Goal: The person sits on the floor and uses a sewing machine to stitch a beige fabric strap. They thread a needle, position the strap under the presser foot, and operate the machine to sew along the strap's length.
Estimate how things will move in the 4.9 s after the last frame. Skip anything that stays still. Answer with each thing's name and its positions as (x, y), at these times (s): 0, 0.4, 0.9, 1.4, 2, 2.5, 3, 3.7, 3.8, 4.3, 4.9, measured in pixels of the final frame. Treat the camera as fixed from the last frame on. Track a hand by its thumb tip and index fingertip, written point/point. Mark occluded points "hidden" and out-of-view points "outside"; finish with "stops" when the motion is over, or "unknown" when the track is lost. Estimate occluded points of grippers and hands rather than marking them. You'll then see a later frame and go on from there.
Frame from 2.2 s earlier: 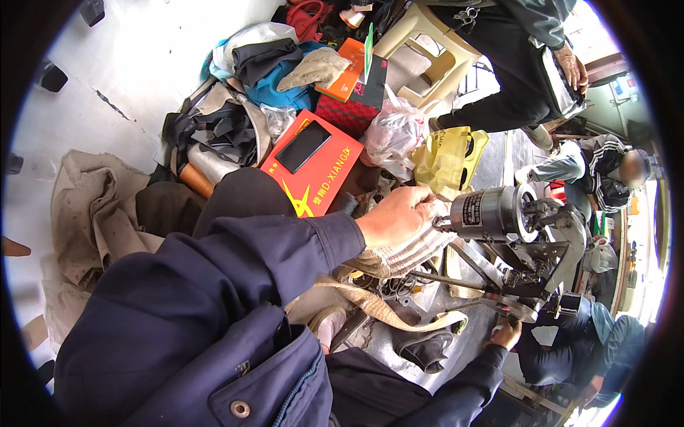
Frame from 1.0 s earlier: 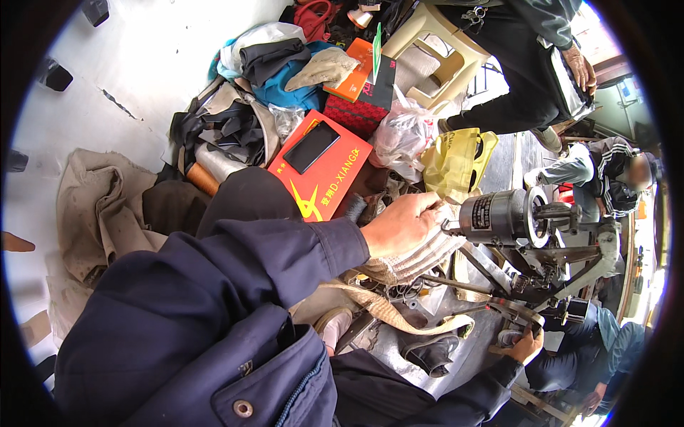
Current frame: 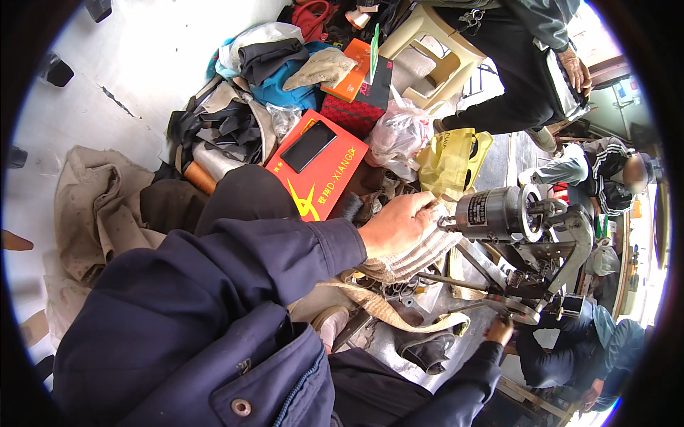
left hand: (431, 213)/(437, 207) (430, 214)/(436, 206) (431, 213)/(437, 207) (428, 216)/(435, 209) (429, 217)/(433, 212) (429, 215)/(431, 214) (427, 216)/(432, 213) (424, 219)/(426, 217) (425, 220)/(429, 217) (418, 230)/(423, 227) (421, 231)/(423, 230)
right hand: (498, 315)/(497, 315) (521, 318)/(519, 317) (488, 310)/(487, 313) (521, 322)/(522, 318) (511, 316)/(509, 315) (522, 321)/(522, 319) (481, 307)/(479, 311) (524, 321)/(523, 324) (524, 322)/(522, 325) (484, 312)/(485, 312) (517, 323)/(518, 323)

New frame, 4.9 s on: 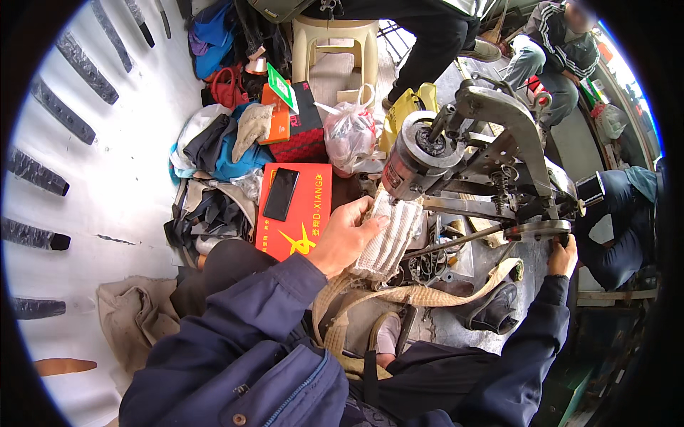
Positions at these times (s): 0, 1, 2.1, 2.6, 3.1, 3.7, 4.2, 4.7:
left hand: (387, 217)/(391, 214) (378, 219)/(378, 187) (389, 220)/(379, 186) (388, 218)/(383, 184) (388, 217)/(385, 186) (386, 217)/(393, 190) (411, 215)/(386, 158) (414, 216)/(400, 158)
right hand: (558, 240)/(559, 238) (497, 245)/(500, 245) (509, 242)/(510, 239) (557, 238)/(560, 232) (541, 240)/(546, 237) (559, 233)/(560, 232) (553, 233)/(555, 231) (552, 232)/(556, 232)

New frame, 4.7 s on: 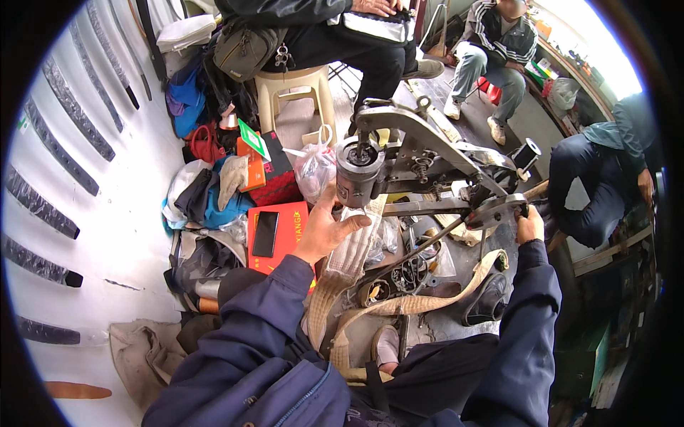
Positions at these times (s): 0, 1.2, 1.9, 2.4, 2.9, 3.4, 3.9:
left hand: (370, 221)/(354, 180) (353, 228)/(355, 228) (348, 230)/(352, 228) (349, 231)/(350, 231) (348, 229)/(351, 226) stops
right hand: (518, 212)/(522, 210) (503, 215)/(503, 210) (515, 219)/(520, 218) (480, 228)/(480, 226) (517, 214)/(524, 215) (491, 231)/(497, 226) (516, 216)/(520, 215)

